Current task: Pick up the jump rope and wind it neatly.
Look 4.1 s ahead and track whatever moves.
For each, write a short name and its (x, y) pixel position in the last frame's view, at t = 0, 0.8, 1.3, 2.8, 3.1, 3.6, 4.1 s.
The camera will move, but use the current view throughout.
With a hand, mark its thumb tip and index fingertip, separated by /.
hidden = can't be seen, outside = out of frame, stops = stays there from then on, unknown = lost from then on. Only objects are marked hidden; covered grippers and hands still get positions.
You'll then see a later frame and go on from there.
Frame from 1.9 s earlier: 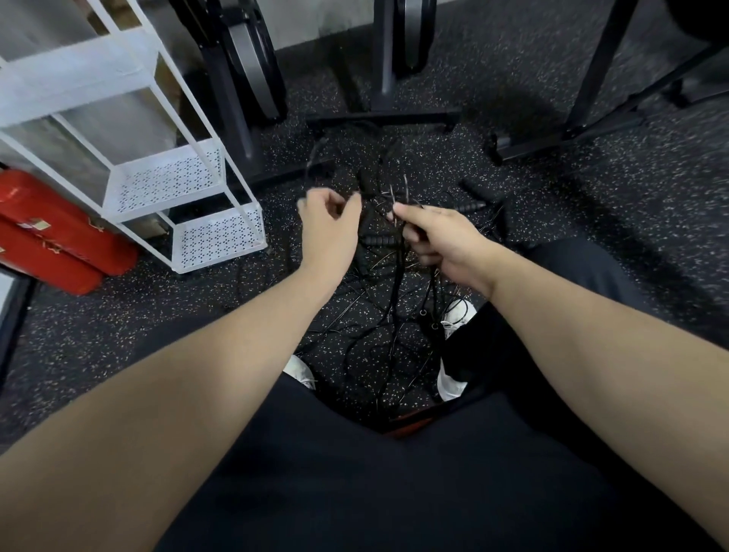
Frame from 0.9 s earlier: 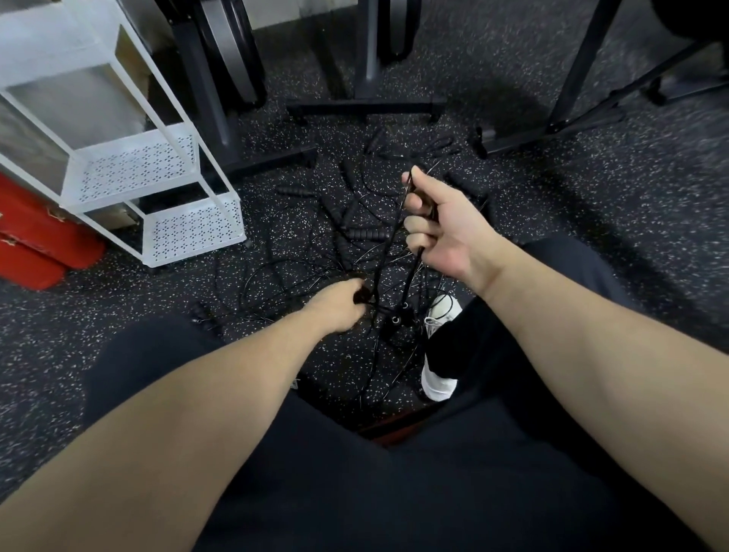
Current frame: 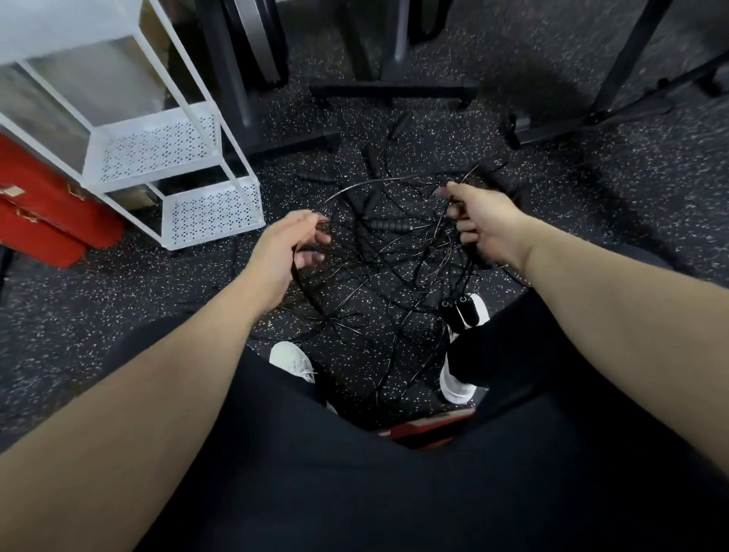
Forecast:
black jump rope with ribbed foam handles: (427, 245) (342, 231) (334, 232) (354, 227) (373, 219) (338, 205) (362, 190)
left hand: (315, 219)/(330, 225) (231, 180)/(234, 181) (220, 177)/(221, 193) (368, 241)/(359, 217) (388, 228)/(389, 239) (311, 168)/(325, 180) (370, 210)/(368, 193)
right hand: (450, 185)/(437, 196) (439, 205)/(449, 204) (431, 211)/(434, 212) (345, 146)/(377, 168) (354, 119)/(395, 146) (361, 244)/(351, 227) (364, 150)/(356, 169)

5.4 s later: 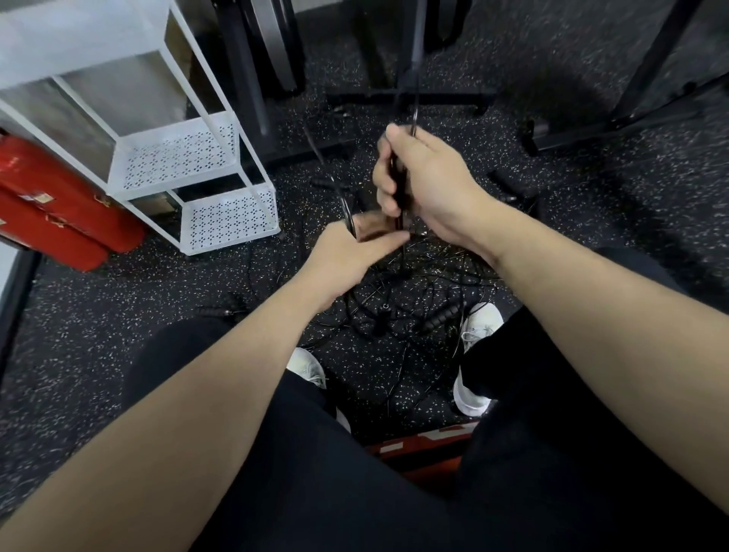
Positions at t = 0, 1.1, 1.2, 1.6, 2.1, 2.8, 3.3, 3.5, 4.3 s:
black jump rope with ribbed foam handles: (399, 211) (333, 194) (328, 193) (313, 193) (321, 206) (316, 238) (313, 247) (299, 249) (323, 249)
left hand: (403, 231)/(403, 223) (289, 161)/(304, 165) (287, 164)/(302, 168) (283, 163)/(296, 162) (302, 174)/(311, 171) (308, 130)/(324, 132) (327, 131)/(342, 138) (321, 120)/(336, 130) (346, 133)/(358, 139)
right hand: (387, 132)/(383, 158) (386, 210)/(374, 223) (389, 210)/(386, 233) (398, 206)/(372, 195) (417, 225)/(386, 218) (399, 299)/(403, 293) (393, 276)/(399, 287) (402, 249)/(400, 242) (345, 231)/(328, 224)

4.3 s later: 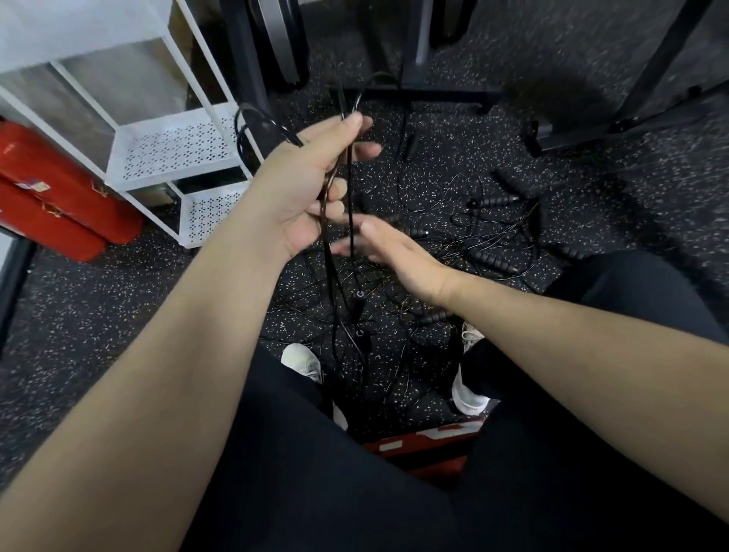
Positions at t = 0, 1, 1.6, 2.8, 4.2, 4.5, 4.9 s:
black jump rope with ribbed foam handles: (330, 245) (424, 261) (412, 276) (392, 276) (397, 249) (388, 238) (342, 217)
left hand: (357, 126)/(369, 133) (328, 211)/(276, 204) (433, 292)/(429, 288) (384, 224)/(396, 236) (384, 259)/(399, 241) (388, 257)/(386, 231) (362, 213)/(348, 225)
right hand: (352, 227)/(335, 219) (409, 137)/(442, 175) (515, 113)/(524, 152) (393, 217)/(381, 226) (442, 177)/(476, 222) (445, 191)/(446, 222) (401, 227)/(386, 214)

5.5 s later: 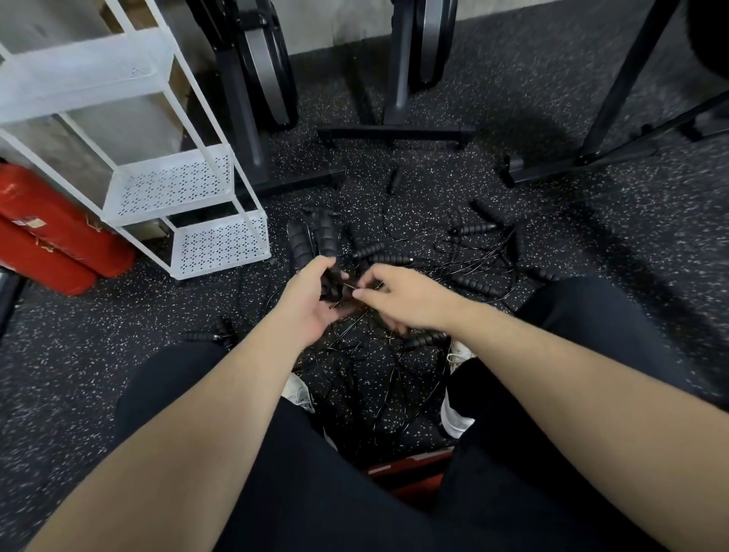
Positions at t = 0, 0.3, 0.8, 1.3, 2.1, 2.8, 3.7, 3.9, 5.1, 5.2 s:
black jump rope with ribbed foam handles: (319, 253) (318, 245) (338, 236) (394, 320) (386, 304) (344, 280) (352, 241) (352, 242) (320, 216) (324, 219)
left hand: (338, 262)/(340, 266) (328, 248)/(335, 257) (339, 267)/(355, 269) (367, 353)/(388, 320) (370, 332)/(359, 291) (363, 307)/(356, 292) (366, 279)/(366, 251) (362, 280)/(366, 255) (303, 229)/(320, 234) (304, 230)/(322, 236)
right hand: (355, 291)/(358, 296) (380, 270)/(378, 293) (393, 275)/(424, 289) (406, 293)/(403, 293) (382, 269)/(406, 277) (347, 286)/(365, 311) (370, 266)/(366, 260) (365, 270)/(360, 274) (379, 257)/(376, 276) (382, 259)/(379, 276)

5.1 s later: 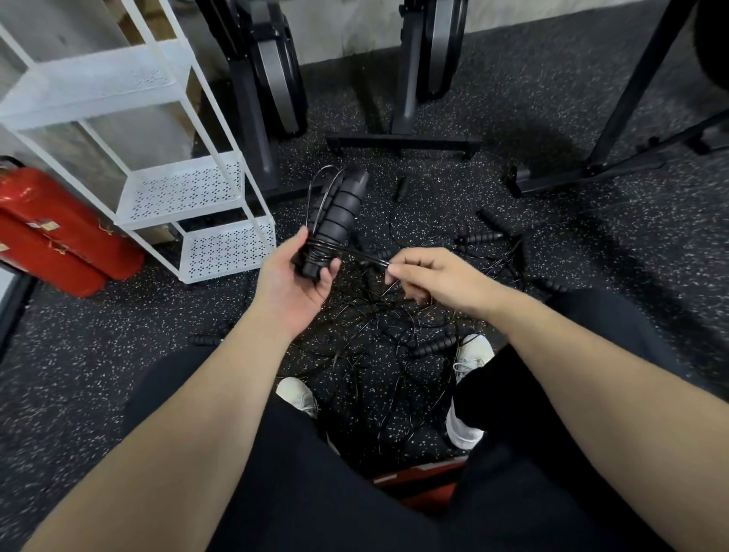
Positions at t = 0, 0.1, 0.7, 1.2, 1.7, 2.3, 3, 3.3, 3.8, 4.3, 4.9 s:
black jump rope with ribbed foam handles: (333, 224) (337, 227) (392, 285) (407, 349) (389, 348) (367, 305) (365, 258) (374, 260) (334, 234) (332, 234) (394, 339)
left hand: (316, 236)/(332, 242) (317, 237)/(334, 244) (369, 285)/(379, 294) (389, 340)/(402, 308) (385, 336)/(392, 315) (375, 294)/(378, 268) (367, 275)/(366, 239) (375, 269)/(371, 245) (328, 246)/(326, 240) (318, 241)/(341, 248) (376, 336)/(376, 320)
right hand: (390, 265)/(387, 284) (393, 267)/(390, 284) (405, 289)/(410, 297) (403, 308)/(408, 303) (394, 291)/(406, 315) (375, 288)/(380, 302) (380, 273)/(385, 293) (380, 285)/(386, 301) (386, 269)/(375, 283) (394, 268)/(394, 289) (397, 312)/(413, 305)

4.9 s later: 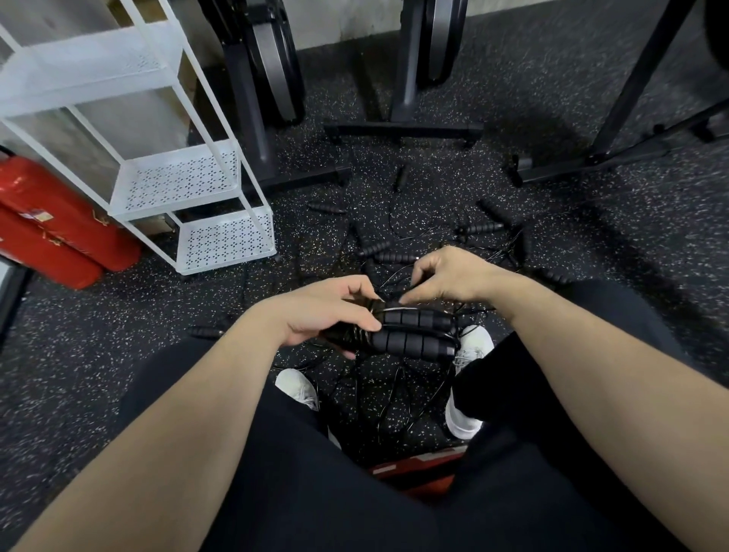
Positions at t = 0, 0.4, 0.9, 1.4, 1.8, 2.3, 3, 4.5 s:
black jump rope with ribbed foam handles: (393, 331) (388, 348) (374, 314) (360, 277) (354, 263) (358, 250) (359, 247) (268, 212)
left hand: (375, 329)/(375, 312) (382, 359)/(390, 295) (373, 329)/(369, 305) (361, 287)/(361, 250) (354, 266)/(343, 231) (354, 257)/(363, 236) (352, 244)/(362, 226) (254, 207)/(285, 204)
right hand: (397, 303)/(413, 297) (394, 297)/(389, 284) (380, 304)/(379, 284) (378, 299)/(372, 303) (371, 273)/(373, 293) (379, 249)/(385, 281) (373, 303)/(362, 300) (396, 273)/(412, 293)

